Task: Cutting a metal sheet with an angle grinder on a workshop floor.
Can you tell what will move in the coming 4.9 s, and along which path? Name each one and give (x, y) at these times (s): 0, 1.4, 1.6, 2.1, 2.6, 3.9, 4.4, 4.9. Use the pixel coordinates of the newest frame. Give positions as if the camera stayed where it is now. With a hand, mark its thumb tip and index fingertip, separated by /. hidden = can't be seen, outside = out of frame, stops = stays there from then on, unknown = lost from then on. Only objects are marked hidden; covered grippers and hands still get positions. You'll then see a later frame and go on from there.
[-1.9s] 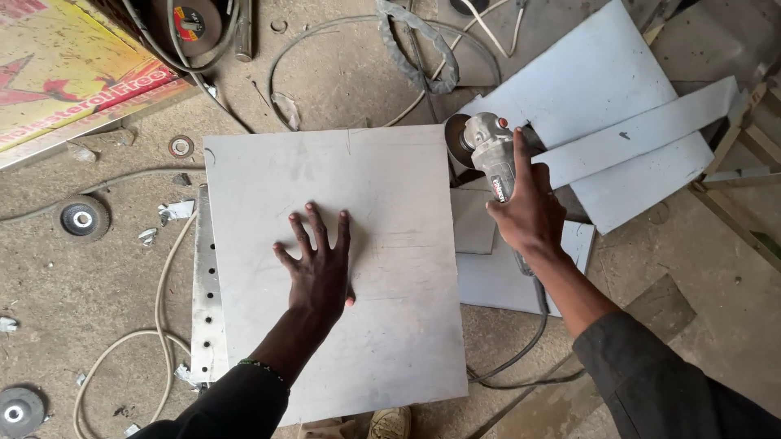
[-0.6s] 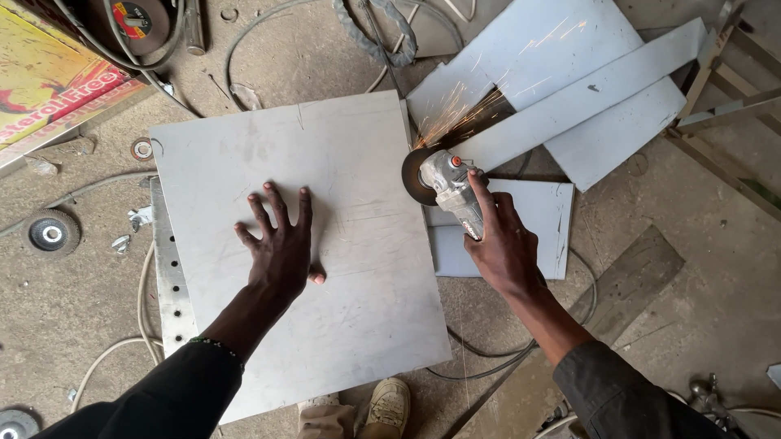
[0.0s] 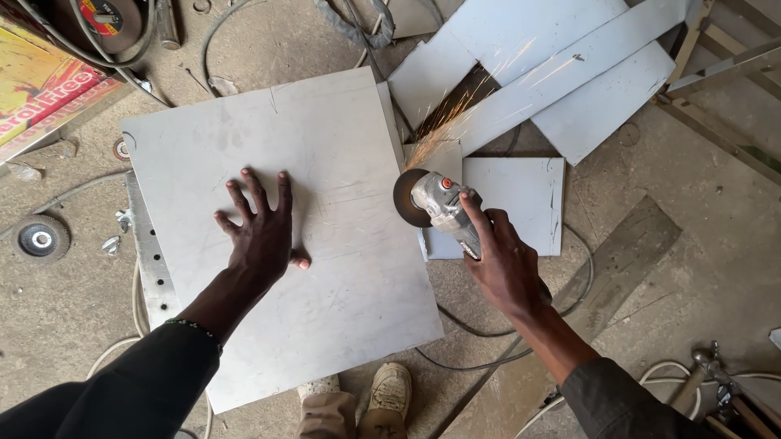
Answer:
grey angle grinder: (465, 226) (494, 336) (499, 351) (496, 391) (521, 434) (465, 254) (448, 172) (521, 304)
large rectangular silver metal sheet: (284, 232) (284, 232) (284, 232) (284, 232) (284, 232) (284, 232) (286, 231) (306, 226)
left hand: (306, 267)/(284, 177) (309, 269)/(281, 178) (308, 268)/(278, 178) (307, 266)/(268, 181) (307, 272)/(269, 185) (311, 271)/(267, 182) (306, 278)/(267, 214) (326, 371)/(326, 384)
right hand: (471, 257)/(465, 192) (502, 355)/(492, 318) (506, 368)/(494, 334) (501, 417)/(504, 379) outside/(528, 380) (446, 255)/(457, 204) (436, 175)/(437, 141) (494, 288)/(495, 243)

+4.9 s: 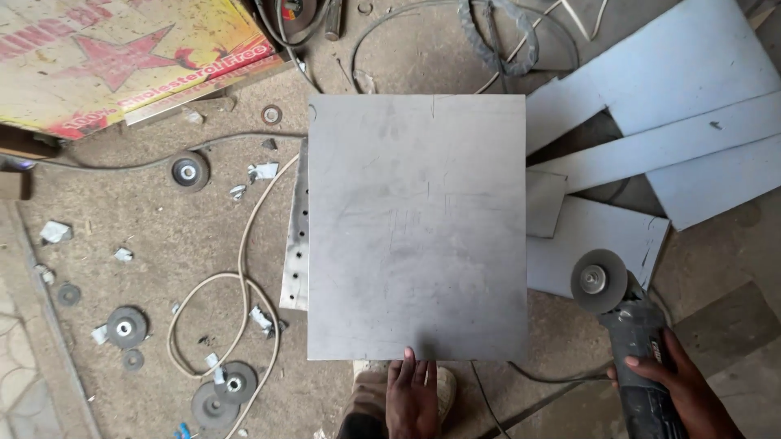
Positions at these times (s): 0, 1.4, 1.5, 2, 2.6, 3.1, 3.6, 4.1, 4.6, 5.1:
grey angle grinder: (635, 354) (590, 199) (587, 197) (574, 223) (566, 266) (554, 302) (540, 346) (522, 388) outside outside
large rectangular silver metal sheet: (417, 226) (375, 220) stops
left hand: (404, 359)/(401, 371) (379, 270)/(371, 190) (380, 270)/(371, 189) (378, 271)/(372, 190) (377, 270)/(372, 188) (376, 269)/(372, 187) (374, 269)/(369, 189) (370, 269)/(359, 183) stops
right hand: (612, 331)/(615, 290) (577, 220)/(618, 157) (572, 218)/(609, 154) (563, 249)/(593, 185) (559, 294)/(589, 238) (547, 335)/(573, 286) (536, 377)/(555, 333) (521, 421)/(541, 381) outside/(553, 422) outside/(552, 408)

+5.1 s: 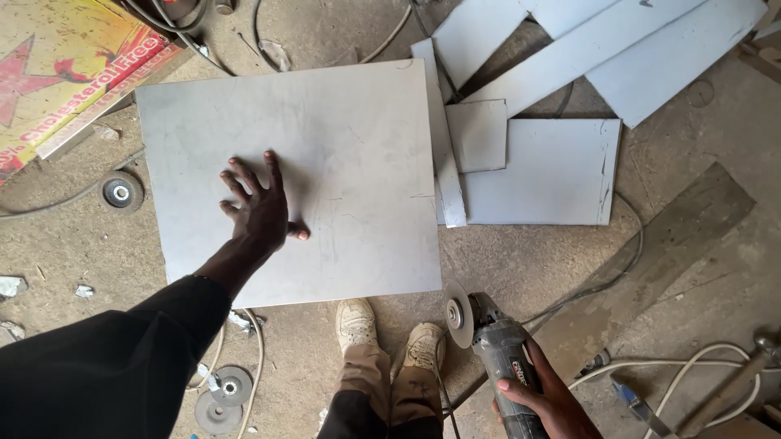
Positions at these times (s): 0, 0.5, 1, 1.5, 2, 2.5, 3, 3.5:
grey angle grinder: (506, 370) (494, 310) (487, 227) (479, 161) (471, 106) (491, 262) (525, 365) (468, 233)
left hand: (308, 237)/(266, 153) (313, 239)/(266, 152) (312, 238)/(265, 150) (310, 238)/(265, 147) (302, 237)/(263, 151) (312, 242)/(268, 153) (310, 234)/(276, 175) (505, 304)/(506, 283)
right hand: (499, 376)/(506, 328) (484, 315)/(488, 275) (473, 228)/(476, 196) (464, 152)/(465, 126) (448, 95)/(459, 74) (479, 268)/(490, 227) (518, 373)/(521, 326) (493, 253)/(495, 200)

